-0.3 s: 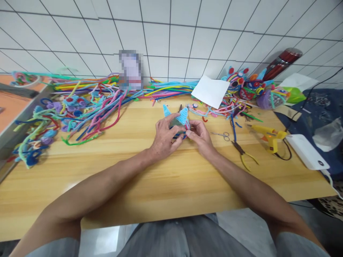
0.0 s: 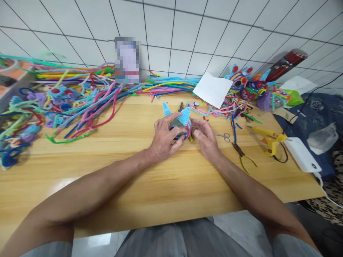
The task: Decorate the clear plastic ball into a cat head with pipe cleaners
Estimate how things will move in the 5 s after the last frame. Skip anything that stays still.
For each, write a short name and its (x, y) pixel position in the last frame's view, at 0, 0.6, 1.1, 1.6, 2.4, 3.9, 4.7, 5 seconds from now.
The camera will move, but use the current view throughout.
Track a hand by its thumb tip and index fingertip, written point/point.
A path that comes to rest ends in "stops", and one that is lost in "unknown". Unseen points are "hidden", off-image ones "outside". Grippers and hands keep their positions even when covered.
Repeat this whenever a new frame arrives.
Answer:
left hand: (182, 136)/(186, 132) (183, 137)/(186, 132) (184, 137)/(187, 131) (184, 136)/(186, 132) (184, 137)/(187, 132) (174, 125)/(173, 117) (177, 126)/(173, 117) (177, 126)/(173, 117)
right hand: (194, 131)/(193, 122) (188, 133)/(191, 123) (186, 132)/(191, 124) (190, 131)/(191, 122) (186, 133)/(192, 123) (189, 131)/(189, 122) stops

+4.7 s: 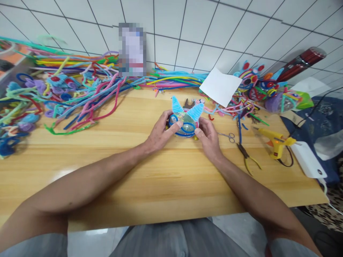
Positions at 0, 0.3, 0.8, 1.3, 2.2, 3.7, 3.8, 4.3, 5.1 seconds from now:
left hand: (182, 123)/(178, 113) (183, 123)/(178, 114) (183, 123)/(179, 113) (192, 139)/(183, 113) (192, 138)/(183, 114) (189, 137)/(182, 115) (188, 135)/(181, 116) (187, 132)/(181, 117) (188, 130)/(178, 118)
right hand: (195, 129)/(195, 119) (195, 128)/(195, 119) (196, 128)/(195, 118) (201, 126)/(199, 120) (202, 126)/(199, 121) (200, 129)/(199, 119) (200, 130)/(199, 119) (199, 131)/(199, 121) (195, 133)/(197, 122)

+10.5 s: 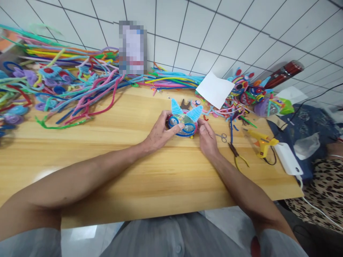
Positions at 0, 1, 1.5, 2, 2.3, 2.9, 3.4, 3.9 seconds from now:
left hand: (184, 125)/(177, 116) (181, 126)/(174, 117) (182, 127)/(174, 116) (179, 127)/(174, 115) (183, 131)/(176, 113) (185, 132)/(178, 118) stops
right hand: (199, 126)/(194, 119) (192, 129)/(192, 118) (208, 121)/(203, 129) (215, 121)/(210, 134) (199, 131)/(199, 125) (196, 129)/(196, 126) stops

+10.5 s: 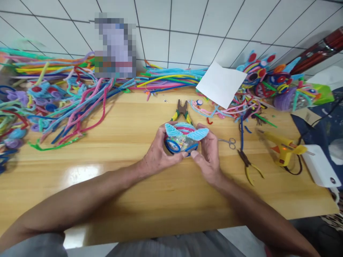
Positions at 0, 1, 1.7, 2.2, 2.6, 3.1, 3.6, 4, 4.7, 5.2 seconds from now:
clear plastic ball with blue pipe cleaner cat ears and eyes: (182, 141) (181, 141) (178, 141) (178, 143) (179, 141) (179, 135) (180, 129) (181, 125) (175, 127) (176, 125)
left hand: (187, 153)/(177, 126) (187, 153)/(176, 128) (185, 156)/(173, 130) (183, 154)/(172, 129) (186, 154)/(171, 126) (187, 148)/(172, 124) (173, 148)/(167, 121) (164, 136)/(164, 122) (169, 142)/(163, 114) (173, 144)/(168, 112)
right hand: (191, 150)/(199, 129) (194, 144)/(194, 129) (192, 147)/(191, 133) (192, 145)/(190, 131) (193, 144)/(188, 127) (193, 146)/(194, 125) unknown

